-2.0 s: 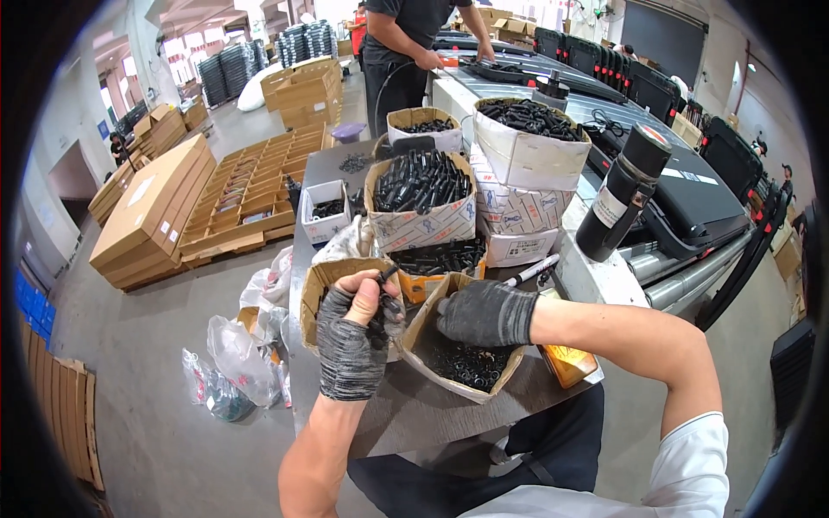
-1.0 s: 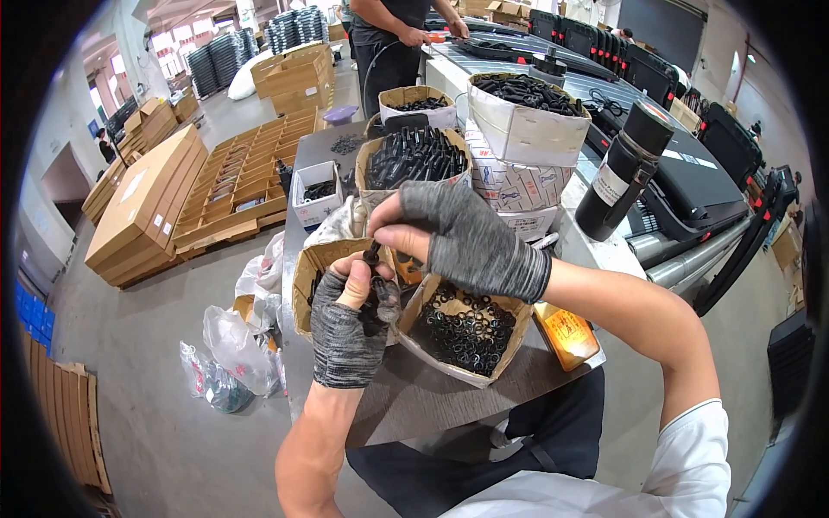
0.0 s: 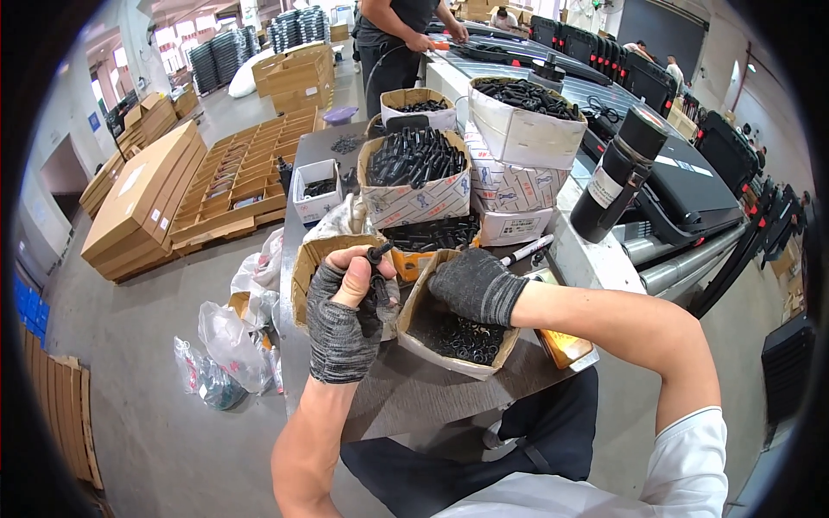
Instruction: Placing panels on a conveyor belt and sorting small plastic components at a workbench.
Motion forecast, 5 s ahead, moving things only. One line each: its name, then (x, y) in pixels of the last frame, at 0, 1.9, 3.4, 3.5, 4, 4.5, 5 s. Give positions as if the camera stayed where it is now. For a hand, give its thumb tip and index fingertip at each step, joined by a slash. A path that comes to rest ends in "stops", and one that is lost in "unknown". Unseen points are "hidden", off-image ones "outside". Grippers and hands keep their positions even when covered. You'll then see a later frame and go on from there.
bunch of black bolts: (378, 263) (386, 247) (388, 242) (390, 241) (376, 244) hidden hidden
left hand: (356, 259)/(369, 253) (368, 252)/(376, 250) (366, 251)/(378, 250) (367, 252)/(378, 249) (363, 254)/(366, 249) (388, 261)/(380, 240) (388, 272)/(388, 258)
right hand: (446, 297)/(449, 290) (431, 291)/(412, 271) (396, 259)/(386, 257) (395, 256)/(389, 260) (385, 264)/(383, 246) (425, 187)/(422, 174) (375, 152)/(376, 146)

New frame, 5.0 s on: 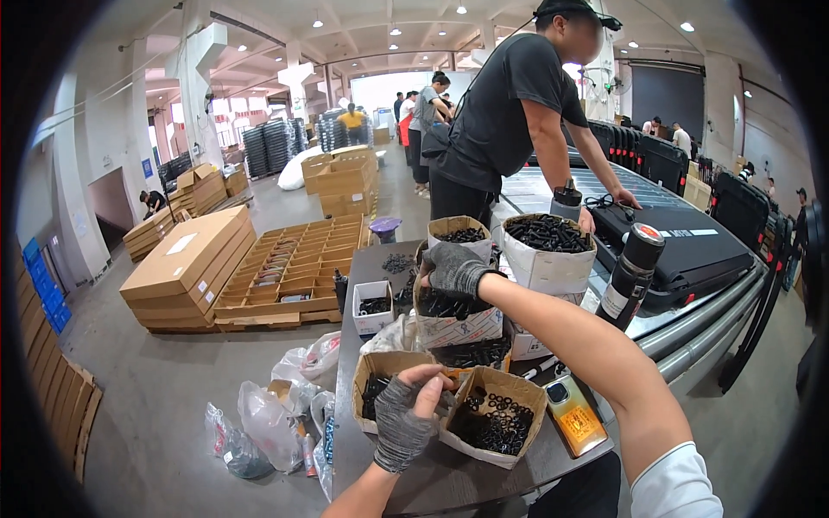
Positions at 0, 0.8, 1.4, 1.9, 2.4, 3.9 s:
bunch of black bolts: hidden hidden hidden (434, 368) (429, 370) (458, 384)
left hand: (435, 380)/(435, 369) (400, 415)/(401, 400) (383, 404)/(386, 400) (431, 372)/(428, 363) (424, 376)/(422, 366) (456, 386)/(452, 373)
right hand: (425, 280)/(425, 274) (515, 413)/(513, 402) (518, 421)/(513, 411) (483, 432)/(466, 424) (492, 423)/(478, 422) (495, 422)/(491, 413)

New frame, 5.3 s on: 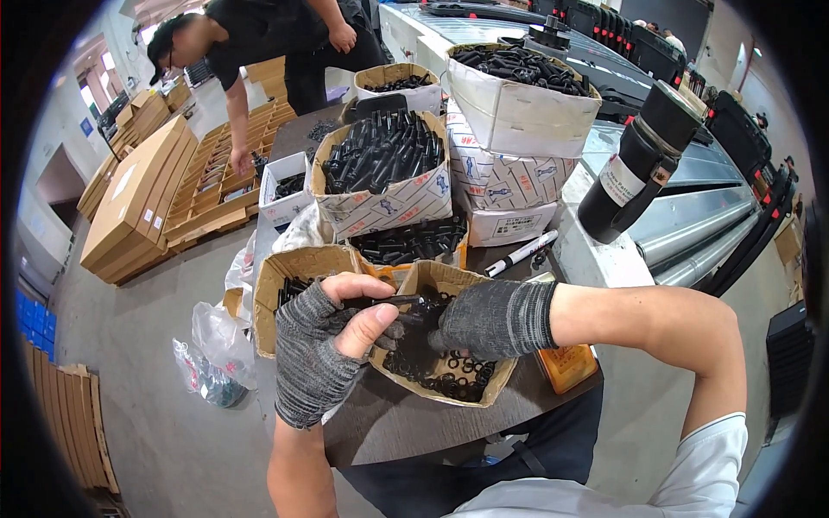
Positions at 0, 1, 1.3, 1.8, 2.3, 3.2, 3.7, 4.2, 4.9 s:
bunch of black bolts: (396, 306) (402, 293) (396, 286) (390, 280) (394, 281) (395, 275) (389, 270) (360, 259) (375, 276)
left hand: (392, 309)/(383, 294) (401, 302)/(393, 286) (390, 293)/(383, 277) (378, 286)/(373, 273) (383, 286)/(377, 272) (388, 284)/(382, 268) (371, 279)/(366, 265) (341, 265)/(349, 255) (362, 279)/(372, 269)
right hand: (466, 345)/(446, 344) (455, 306)/(450, 298) (463, 301)/(442, 289) (467, 283)/(421, 278) (455, 285)/(426, 275) (439, 282)/(422, 274) (412, 264)/(408, 257) (413, 264)/(403, 245) (391, 262)/(364, 210)

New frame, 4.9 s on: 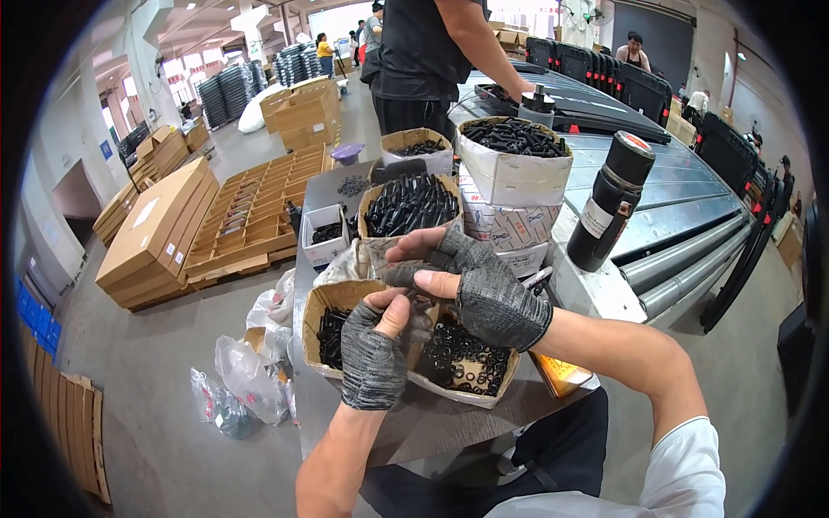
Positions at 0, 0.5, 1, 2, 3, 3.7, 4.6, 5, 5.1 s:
bunch of black bolts: (409, 298) (388, 303) (380, 308) (406, 294) (412, 296) hidden hidden hidden hidden
left hand: (401, 299)/(406, 294) (363, 296)/(376, 290) (359, 301)/(371, 292) (393, 298)/(403, 290) (428, 303)/(415, 275) (308, 281)/(307, 268) (357, 331)/(357, 320) (370, 325)/(370, 318) (367, 324)/(371, 315)
right hand: (426, 280)/(405, 247) (424, 279)/(419, 262) (464, 374)/(447, 367) (417, 277)/(413, 273) (430, 291)/(425, 274) (389, 219)/(388, 217) (437, 311)/(437, 293) (495, 335)/(494, 322) (499, 333)/(498, 321)

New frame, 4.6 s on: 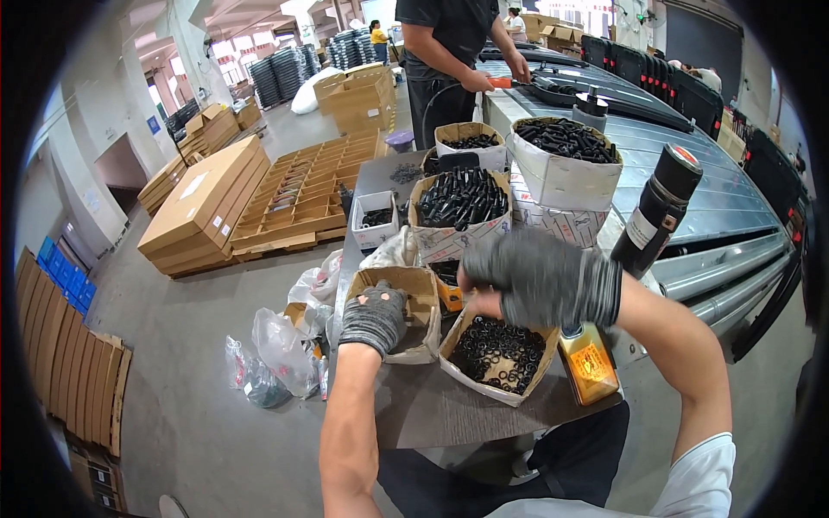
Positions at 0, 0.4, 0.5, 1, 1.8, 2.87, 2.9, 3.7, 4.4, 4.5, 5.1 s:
bunch of black bolts: hidden hidden hidden (415, 298) (428, 277) (426, 276) (425, 274) (449, 285) (460, 285) (460, 286) (425, 276)
left hand: (393, 317)/(394, 306) (406, 312)/(407, 305) (404, 311)/(408, 303) (410, 296)/(412, 287) (421, 284)/(415, 269) (422, 280)/(418, 263) (420, 278)/(416, 262) (442, 290)/(439, 273) (457, 301)/(448, 283) (455, 300)/(446, 283) (424, 282)/(418, 268)
right hand: (472, 305)/(474, 287) (526, 335)/(527, 322) (531, 333)/(532, 321) (475, 332)/(471, 314) (448, 294)/(443, 273) (472, 312)/(475, 300) (480, 319)/(482, 307) (483, 328)/(485, 315) (489, 282)/(490, 290) (486, 279)/(488, 288) (453, 285)/(466, 274)

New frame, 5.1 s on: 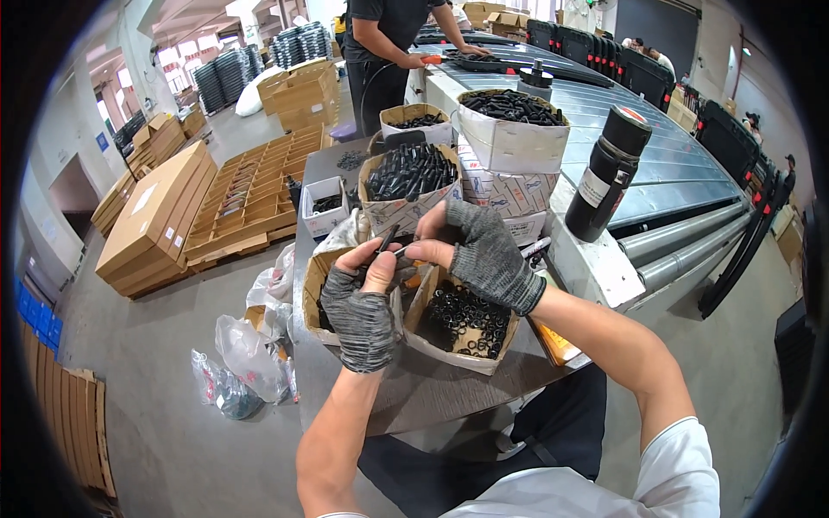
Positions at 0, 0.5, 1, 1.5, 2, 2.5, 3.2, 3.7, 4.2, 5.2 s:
bunch of black bolts: (387, 249) (373, 244) (356, 256) (361, 260) (380, 256) (402, 248) (402, 240) (386, 243) (403, 249) (415, 252)
left hand: (386, 254)/(379, 242) (356, 251)/(360, 238) (337, 255)/(347, 243) (340, 256)/(349, 243) (363, 255)/(368, 246) (388, 257)/(389, 247) (389, 255)/(388, 240) (375, 251)/(375, 239) (395, 258)/(396, 244) (409, 262)/(407, 248)
right hand: (416, 254)/(429, 242) (405, 262)/(404, 236) (461, 312)/(438, 309) (456, 339)/(434, 337) (457, 321)/(448, 321) (447, 253)/(441, 245) (428, 216)/(417, 209) (446, 322)/(442, 313) (460, 258)/(456, 257) (438, 246)/(432, 233)

